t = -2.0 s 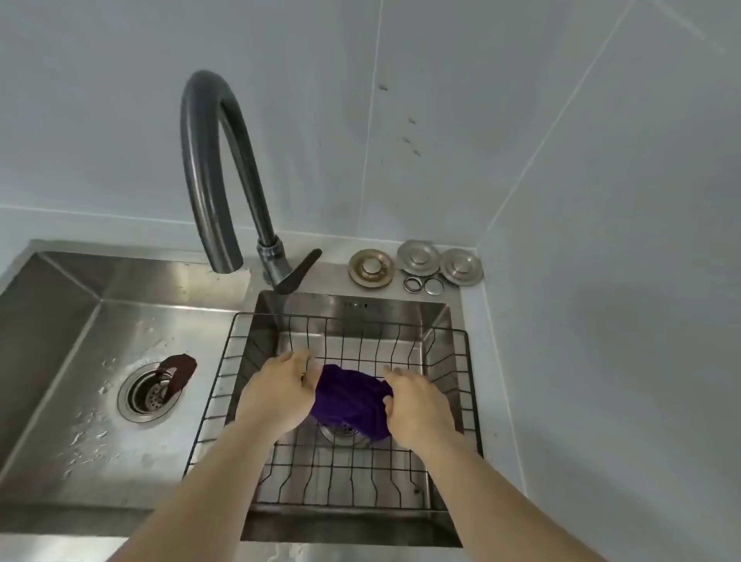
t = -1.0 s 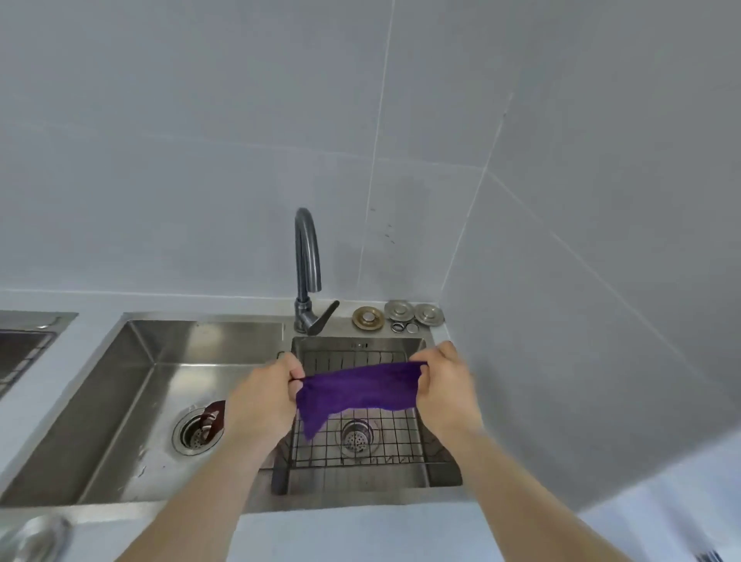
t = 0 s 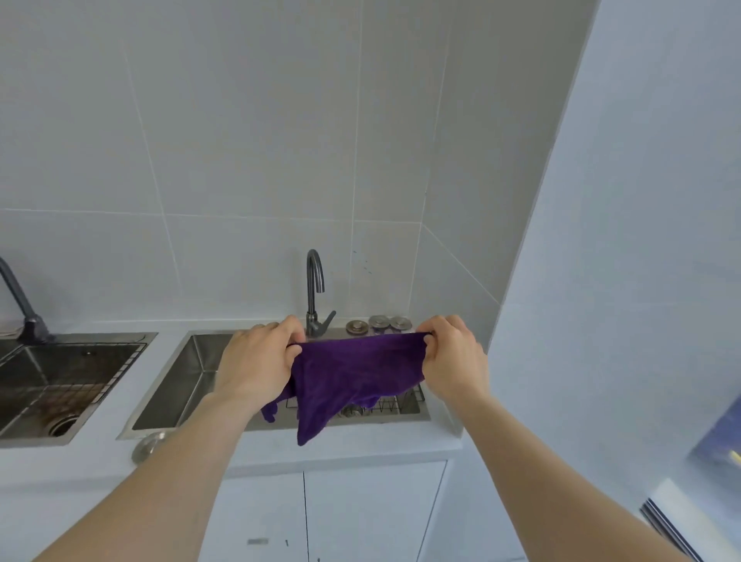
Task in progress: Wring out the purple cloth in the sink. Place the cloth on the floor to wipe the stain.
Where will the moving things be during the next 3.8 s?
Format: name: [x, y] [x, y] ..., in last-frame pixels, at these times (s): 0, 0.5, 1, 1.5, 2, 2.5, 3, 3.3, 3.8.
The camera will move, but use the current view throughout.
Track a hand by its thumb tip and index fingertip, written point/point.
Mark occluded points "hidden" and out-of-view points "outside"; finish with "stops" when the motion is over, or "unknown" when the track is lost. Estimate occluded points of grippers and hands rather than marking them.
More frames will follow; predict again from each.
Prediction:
purple cloth: [353, 371] [411, 540] outside outside outside outside outside outside outside
left hand: [295, 340]/[296, 340] [342, 510]/[345, 508] outside outside outside outside outside outside outside
right hand: [438, 335]/[419, 330] [507, 497]/[483, 486] outside outside outside outside outside outside outside

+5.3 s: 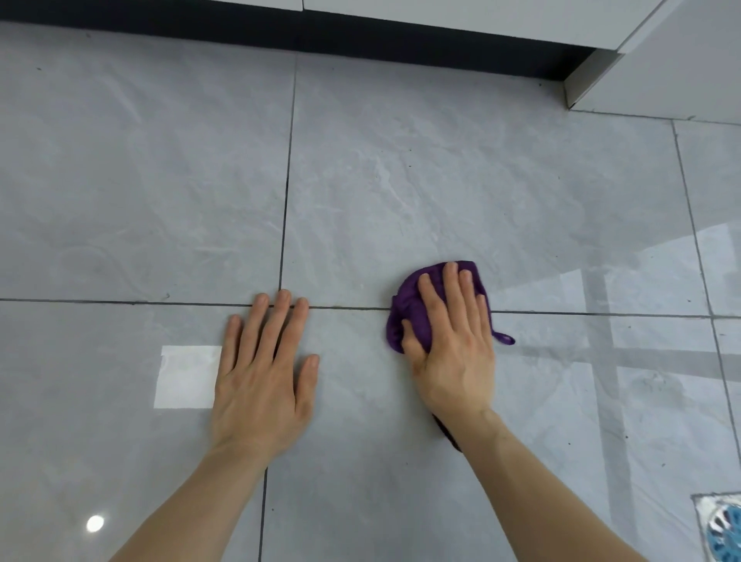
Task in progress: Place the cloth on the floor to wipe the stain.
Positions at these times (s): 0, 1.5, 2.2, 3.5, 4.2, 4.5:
purple cloth: [434, 311] [473, 316] [409, 309] [530, 344] [388, 405] [368, 472]
right hand: [412, 326]/[431, 279] [458, 299]/[505, 272] [372, 294]/[398, 259] [510, 330]/[537, 298] [369, 416]/[366, 371] [350, 483]/[355, 437]

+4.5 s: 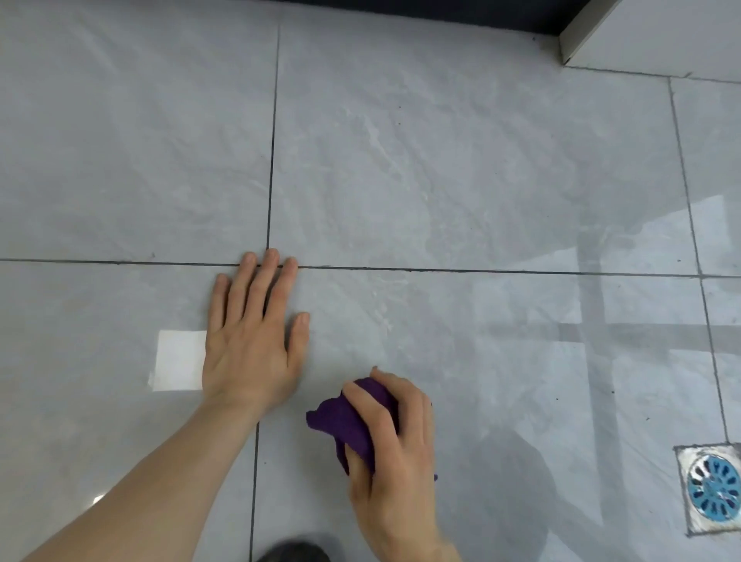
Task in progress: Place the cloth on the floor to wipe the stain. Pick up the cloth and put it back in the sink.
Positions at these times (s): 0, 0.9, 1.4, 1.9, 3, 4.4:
purple cloth: [357, 421] [366, 420] [363, 371] [364, 270] [380, 308] [410, 415]
left hand: [295, 313]/[280, 259] [296, 312]/[280, 258] [296, 313]/[279, 261] [295, 314]/[281, 262] [296, 314]/[281, 261] [388, 424]/[392, 397]
right hand: [339, 432]/[343, 386] [315, 419]/[354, 354] [326, 363]/[340, 316] [328, 261]/[343, 217] [375, 316]/[377, 289] [432, 417]/[428, 374]

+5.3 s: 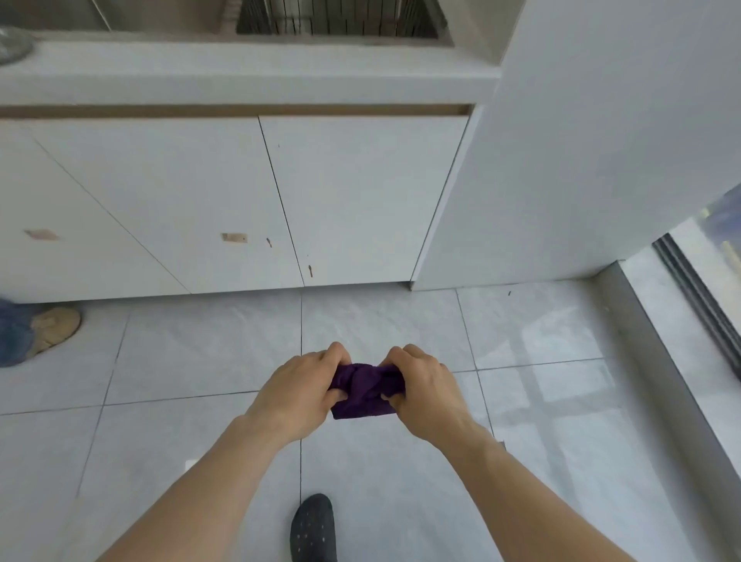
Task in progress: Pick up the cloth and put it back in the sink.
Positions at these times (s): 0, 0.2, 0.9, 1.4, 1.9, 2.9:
purple cloth: [366, 389] [395, 349] hidden hidden outside outside
left hand: [342, 387]/[343, 370] [352, 348]/[353, 323] unknown
right hand: [395, 393]/[383, 374] [445, 355]/[422, 319] unknown

